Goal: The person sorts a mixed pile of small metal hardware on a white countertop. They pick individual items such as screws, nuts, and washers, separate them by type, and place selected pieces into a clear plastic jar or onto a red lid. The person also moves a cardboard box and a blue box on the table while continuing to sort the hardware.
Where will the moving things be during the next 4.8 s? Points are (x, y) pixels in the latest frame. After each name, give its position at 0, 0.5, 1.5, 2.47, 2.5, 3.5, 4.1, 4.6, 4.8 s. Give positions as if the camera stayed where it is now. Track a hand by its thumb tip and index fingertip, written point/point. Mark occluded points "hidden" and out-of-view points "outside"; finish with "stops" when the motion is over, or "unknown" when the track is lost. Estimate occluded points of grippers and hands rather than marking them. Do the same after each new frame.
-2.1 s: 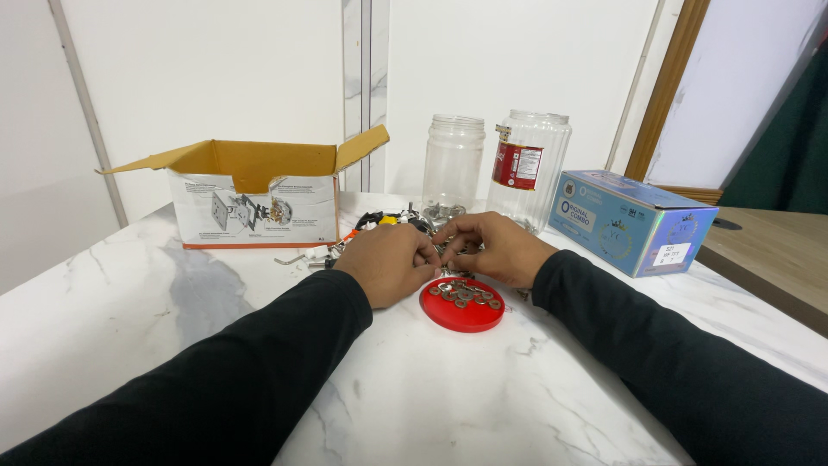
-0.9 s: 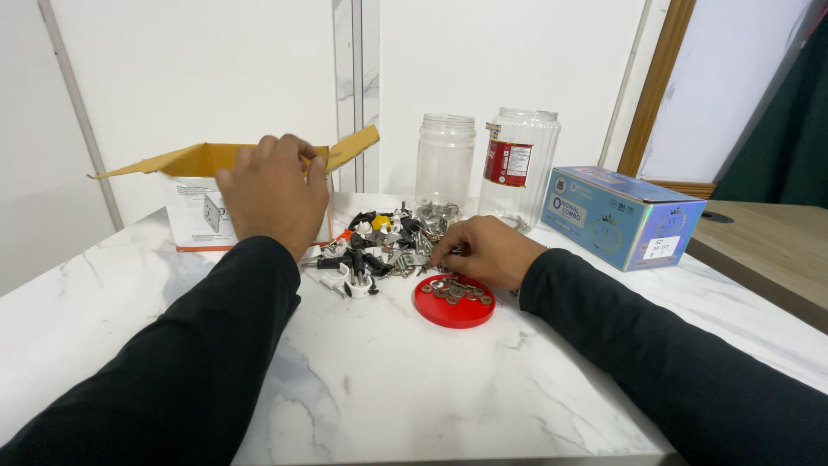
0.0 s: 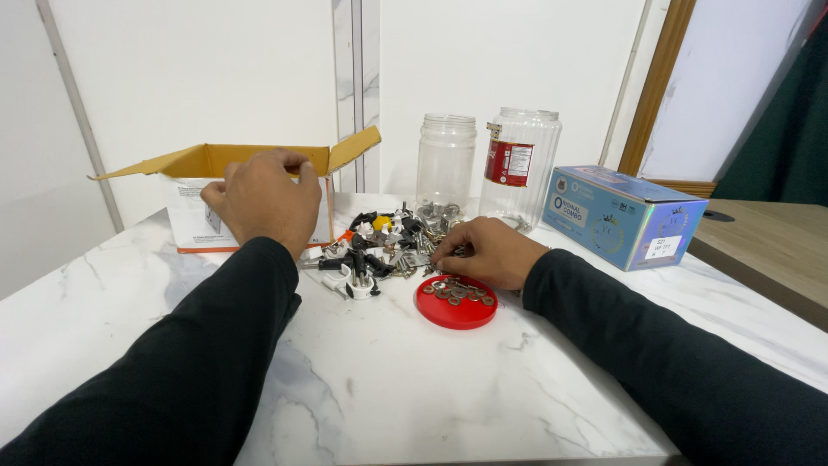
small metal washer: hidden hidden (427, 216) (432, 228) (432, 228) (441, 262) (445, 278) stops
left hand: (305, 172)/(303, 172) (387, 190)/(383, 188) (427, 230)/(422, 206) (435, 239)/(430, 227) (434, 238)/(429, 226) (433, 271)/(443, 263) (439, 278)/(452, 265) stops
right hand: (445, 264)/(440, 263) (452, 264)/(439, 264) (435, 234)/(432, 221) (438, 226)/(435, 212) (437, 226)/(435, 211) (467, 201)/(463, 202) (461, 195)/(460, 203) stops

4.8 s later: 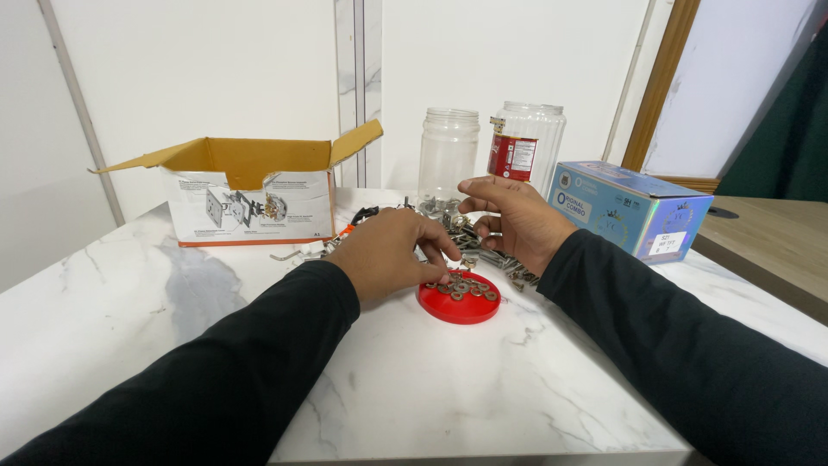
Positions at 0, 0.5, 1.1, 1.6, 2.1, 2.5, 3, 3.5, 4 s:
small pale fastener: hidden hidden hidden hidden hidden hidden (457, 225) (460, 199) (445, 203)
left hand: (441, 278)/(449, 262) (430, 250)/(431, 248) (430, 250)/(429, 248) (429, 250)/(429, 248) (429, 249)/(429, 247) (429, 248)/(428, 245) (430, 241)/(432, 209) (468, 221)/(456, 191) (454, 227)/(449, 202)
right hand: (466, 186)/(465, 197) (483, 209)/(480, 201) (471, 251)/(461, 240) (472, 251)/(461, 243) (473, 252)/(464, 238) (473, 253)/(465, 238) (467, 240)/(458, 221) (465, 200)/(457, 188) (455, 207)/(442, 202)

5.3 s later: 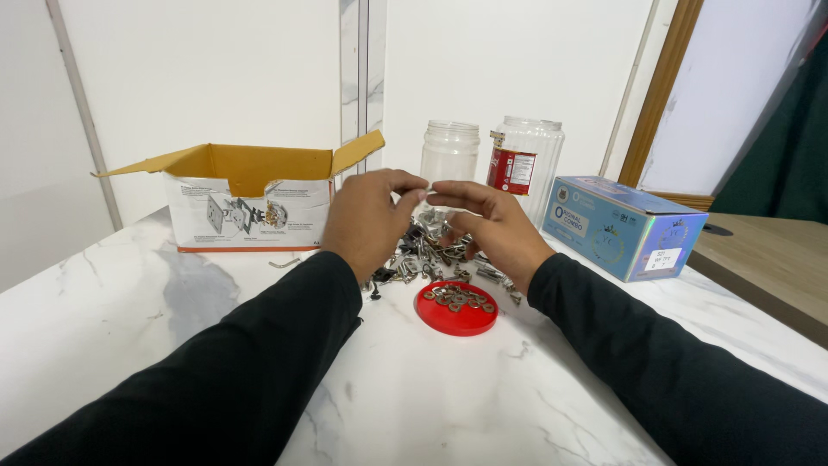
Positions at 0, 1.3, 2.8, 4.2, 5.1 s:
metal screw hook: hidden hidden (454, 198) (467, 100) (464, 134)
left hand: (422, 193)/(425, 187) (404, 187)/(401, 183) (443, 221)/(444, 213) (420, 235)/(420, 226) (426, 257)/(430, 252)
right hand: (455, 220)/(438, 189) (462, 264)/(452, 258) (474, 202)/(463, 197) (467, 126)/(479, 92) (469, 152)/(470, 123)

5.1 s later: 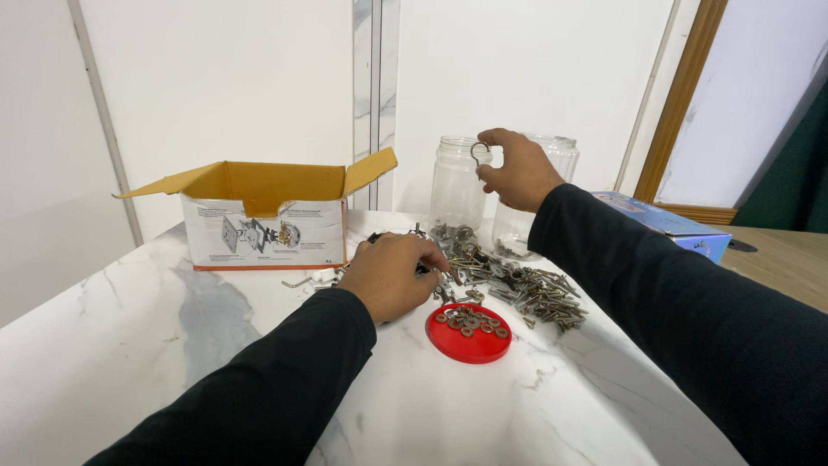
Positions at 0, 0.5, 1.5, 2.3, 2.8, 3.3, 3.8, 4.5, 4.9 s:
metal screw hook: (475, 153) (462, 159) (455, 155) hidden hidden hidden hidden hidden hidden
left hand: (435, 280)/(439, 274) (437, 280)/(441, 278) (437, 285)/(441, 285) (439, 292)/(435, 280) (449, 299)/(444, 290) (452, 299)/(448, 292) (441, 295)/(442, 296) (454, 293)/(455, 290) (439, 282)/(450, 286)
right hand: (480, 171)/(481, 141) (467, 181)/(469, 160) (461, 189)/(468, 138) (471, 241)/(467, 234) (475, 304)/(474, 301) (488, 268)/(476, 260) (481, 294)/(472, 285) (526, 279)/(520, 271) (545, 259)/(542, 249)

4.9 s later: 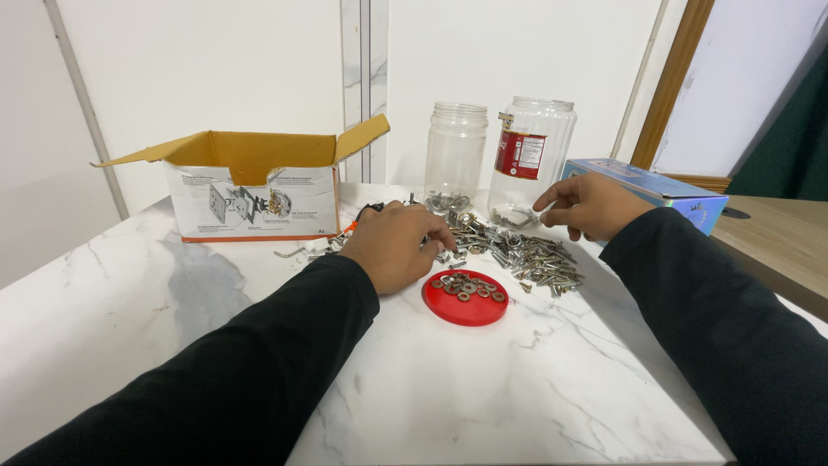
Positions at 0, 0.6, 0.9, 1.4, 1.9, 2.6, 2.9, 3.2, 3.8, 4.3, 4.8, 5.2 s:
small metal washer: hidden hidden hidden hidden hidden hidden hidden (463, 225) (465, 230) (479, 296) stops
left hand: (434, 248)/(446, 252) (439, 251)/(443, 251) (440, 252)/(444, 252) (441, 251)/(441, 251) (439, 251)/(443, 251) (440, 251)/(442, 251) (439, 247)/(441, 244) (460, 261)/(451, 239) (460, 244)/(454, 237) (469, 304)/(474, 294) (474, 304)/(475, 292) (476, 287)/(466, 276)
right hand: (541, 225)/(539, 216) (517, 238)/(511, 227) (505, 222)/(501, 216) (512, 233)/(501, 221) (512, 234)/(503, 221) (508, 238)/(505, 222) (499, 224)/(495, 210) (470, 231)/(467, 217) (474, 224)/(468, 217) (494, 198)/(492, 205) (507, 192)/(504, 196) (515, 204)/(516, 194)

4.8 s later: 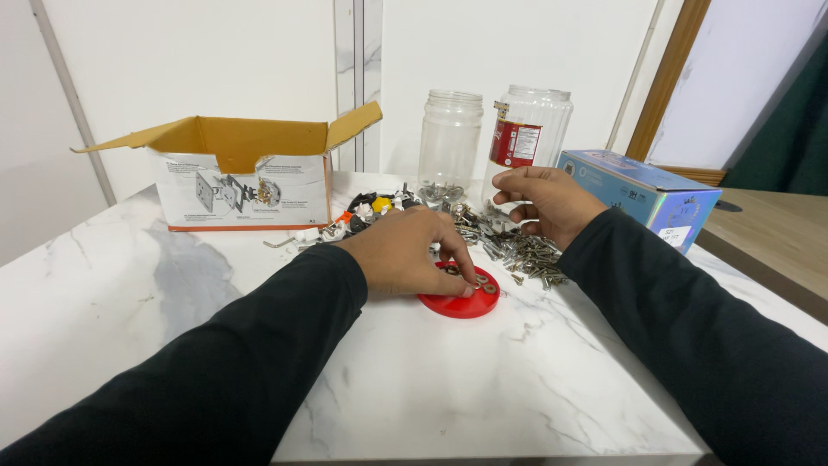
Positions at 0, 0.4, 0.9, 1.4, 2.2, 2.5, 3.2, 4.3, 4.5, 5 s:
large flat silver washer: hidden hidden hidden hidden (447, 209) (456, 242) (443, 293) (436, 283) stops
left hand: (464, 296)/(466, 284) (466, 279)/(456, 268) (446, 252)/(441, 248) (444, 248)/(440, 240) (456, 230)/(442, 211) (456, 248)/(439, 236) (438, 303)/(438, 293) (435, 262)/(440, 246) (425, 254)/(436, 248) (432, 234)/(431, 197)
right hand: (500, 183)/(497, 187) (508, 195)/(509, 185) (486, 230)/(479, 201) (498, 208)/(492, 176) (465, 201)/(459, 173) (485, 186)/(478, 174) (489, 184)/(481, 179) (477, 238)/(464, 211) (477, 238)/(463, 217) (473, 202)/(469, 182)

